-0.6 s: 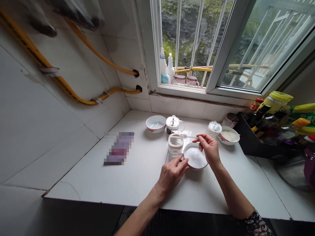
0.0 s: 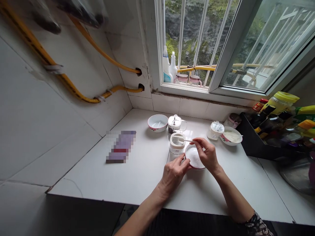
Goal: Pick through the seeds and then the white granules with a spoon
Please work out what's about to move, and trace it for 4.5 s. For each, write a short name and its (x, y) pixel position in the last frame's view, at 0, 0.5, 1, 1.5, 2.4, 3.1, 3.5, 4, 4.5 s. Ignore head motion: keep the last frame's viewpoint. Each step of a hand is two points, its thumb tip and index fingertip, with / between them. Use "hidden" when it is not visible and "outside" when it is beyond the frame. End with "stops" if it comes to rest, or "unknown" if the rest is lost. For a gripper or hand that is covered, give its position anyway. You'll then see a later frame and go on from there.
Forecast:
small clear plastic spoon: (186, 140) (202, 145) (202, 145) (202, 146) (200, 145) (183, 141) (196, 138) (200, 147) (201, 146)
right hand: (196, 142)/(192, 142) (207, 142)/(206, 143) (208, 142)/(207, 144) (208, 141)/(208, 143) (208, 141)/(208, 143) (190, 142)/(189, 142) (205, 136)/(204, 138) (206, 142)/(205, 145) (206, 141)/(206, 143)

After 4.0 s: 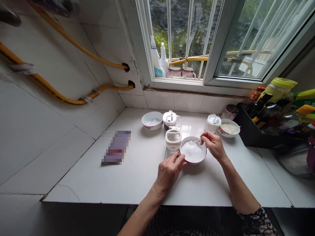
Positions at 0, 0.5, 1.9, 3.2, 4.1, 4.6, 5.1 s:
small clear plastic spoon: (197, 141) (198, 140) (185, 133) (198, 140) (193, 136) (178, 138) (199, 138)
right hand: (202, 136)/(201, 139) (202, 135)/(202, 137) (193, 131)/(194, 132) (205, 134)/(204, 136) (200, 131)/(200, 133) (185, 139)/(183, 141) (206, 134)/(204, 135)

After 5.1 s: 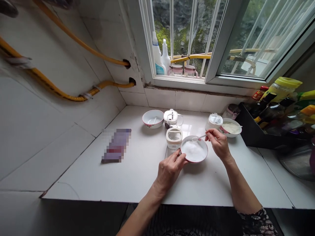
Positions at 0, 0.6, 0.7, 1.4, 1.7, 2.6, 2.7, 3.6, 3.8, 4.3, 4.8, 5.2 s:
small clear plastic spoon: (200, 138) (201, 138) (200, 139) (187, 132) (179, 137) (202, 139) (203, 138) (187, 132) (180, 137) (202, 137) (201, 138) (199, 140)
right hand: (208, 133)/(206, 135) (209, 133)/(208, 134) (208, 133)/(207, 135) (195, 130)/(195, 131) (187, 138)/(184, 139) (209, 133)/(207, 136) (210, 133)/(209, 134) (196, 129)/(196, 131) (188, 136)/(185, 137) (209, 132)/(207, 133) stops

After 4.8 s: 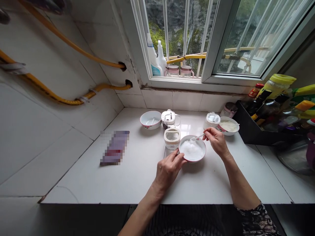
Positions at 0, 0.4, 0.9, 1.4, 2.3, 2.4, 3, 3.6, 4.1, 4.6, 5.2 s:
small clear plastic spoon: (199, 137) (197, 139) (188, 132) (183, 133) (198, 138) (198, 138) (193, 134) (179, 135) (201, 139) (201, 137) (190, 132)
right hand: (205, 132)/(203, 134) (204, 132)/(204, 134) (197, 129)/(196, 130) (191, 133)/(188, 134) (205, 131)/(205, 134) (204, 131)/(205, 134) (200, 130)/(200, 132) (188, 136)/(185, 138) (207, 134)/(206, 136) (209, 132)/(208, 133) (198, 130)/(199, 131)

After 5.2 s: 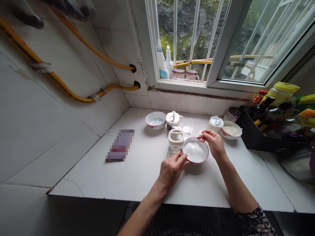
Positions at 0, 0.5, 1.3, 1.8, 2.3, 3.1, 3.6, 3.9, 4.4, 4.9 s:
small clear plastic spoon: (194, 134) (185, 135) (203, 140) (202, 141) (201, 137) (197, 133) (199, 141) (201, 140) (200, 139) (191, 135)
right hand: (202, 132)/(202, 133) (193, 137)/(191, 137) (210, 135)/(209, 136) (209, 136)/(208, 137) (208, 133)/(208, 134) (205, 132)/(205, 132) (205, 137)/(204, 138) (209, 135)/(209, 136) (208, 135)/(208, 136) (200, 132)/(200, 133)

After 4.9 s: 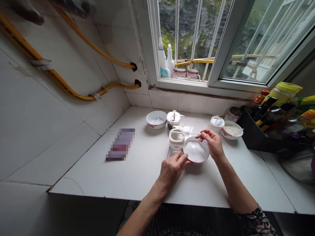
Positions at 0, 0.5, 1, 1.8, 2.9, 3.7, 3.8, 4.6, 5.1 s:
small clear plastic spoon: (192, 134) (190, 132) (201, 141) (201, 138) (205, 139) (204, 141) (203, 141) (203, 139) (191, 132)
right hand: (201, 132)/(201, 133) (200, 134)/(198, 134) (207, 138)/(205, 140) (209, 135)/(209, 136) (213, 134)/(211, 135) (210, 135)/(209, 137) (209, 136)/(208, 138) (210, 135)/(209, 136) (200, 131)/(200, 132)

